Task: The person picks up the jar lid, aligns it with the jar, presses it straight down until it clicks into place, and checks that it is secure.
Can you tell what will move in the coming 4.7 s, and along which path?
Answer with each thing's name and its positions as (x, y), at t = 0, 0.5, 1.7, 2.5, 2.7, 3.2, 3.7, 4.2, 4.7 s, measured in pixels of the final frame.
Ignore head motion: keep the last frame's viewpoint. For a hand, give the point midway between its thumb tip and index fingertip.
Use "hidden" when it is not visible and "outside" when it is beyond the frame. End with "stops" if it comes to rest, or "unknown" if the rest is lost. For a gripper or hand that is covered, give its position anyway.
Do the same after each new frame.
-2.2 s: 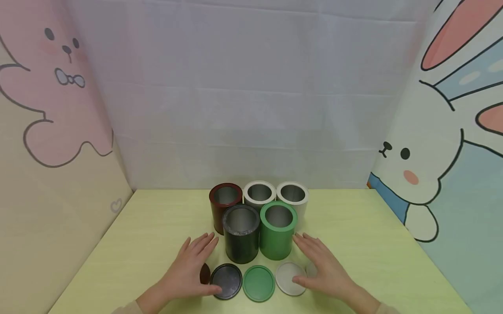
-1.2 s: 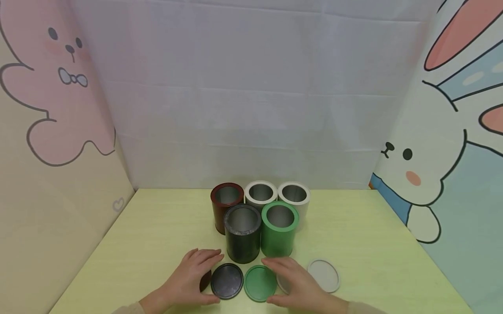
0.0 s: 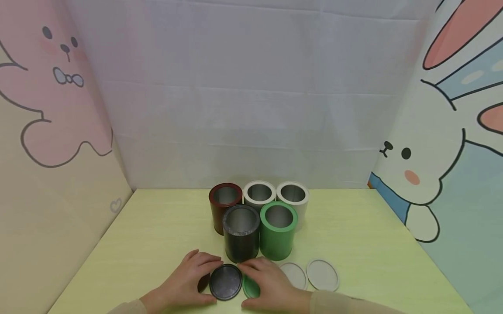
black jar lid: (226, 282) (226, 282) (226, 281) (232, 272) (232, 269) (233, 256) (236, 242) (237, 229) (240, 218)
left hand: (220, 282) (218, 282) (219, 280) (223, 273) (223, 269) (223, 257) (226, 243) (226, 230) (230, 219)
right hand: (236, 284) (235, 283) (234, 280) (241, 272) (241, 269) (243, 257) (245, 243) (246, 229) (249, 218)

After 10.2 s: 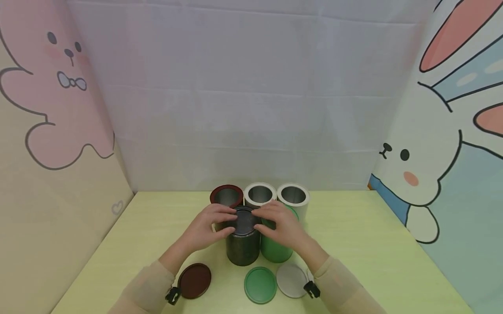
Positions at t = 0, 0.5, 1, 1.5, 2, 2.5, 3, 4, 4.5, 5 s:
left hand: (234, 225) (236, 236) (234, 247) (237, 258) (248, 276) (252, 285) (254, 288) (253, 287) (252, 285) (253, 281)
right hand: (252, 221) (269, 232) (280, 246) (280, 267) (275, 276) (271, 282) (268, 287) (266, 288) (265, 285) (269, 280)

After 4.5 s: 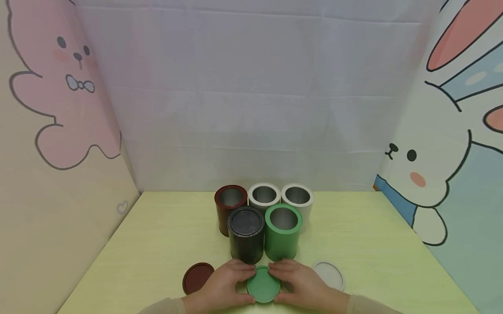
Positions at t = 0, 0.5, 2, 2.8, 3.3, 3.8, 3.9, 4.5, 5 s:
green jar lid: (263, 284) (266, 279) (276, 241) (285, 222) stops
left hand: (256, 285) (257, 281) (265, 242) (274, 224) stops
right hand: (269, 286) (273, 281) (282, 240) (292, 223) stops

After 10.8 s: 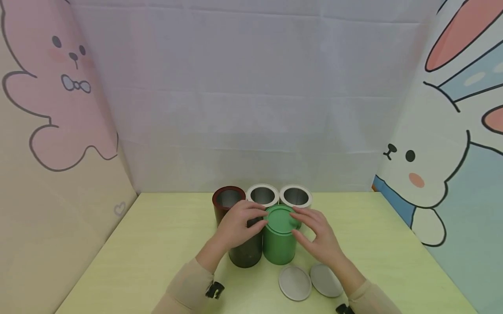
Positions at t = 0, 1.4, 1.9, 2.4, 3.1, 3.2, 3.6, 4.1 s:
left hand: (265, 220) (208, 242) (202, 249) (200, 263) (194, 280) stops
right hand: (290, 223) (247, 255) (241, 271) (229, 282) (214, 292) (212, 292) (207, 286) (204, 284)

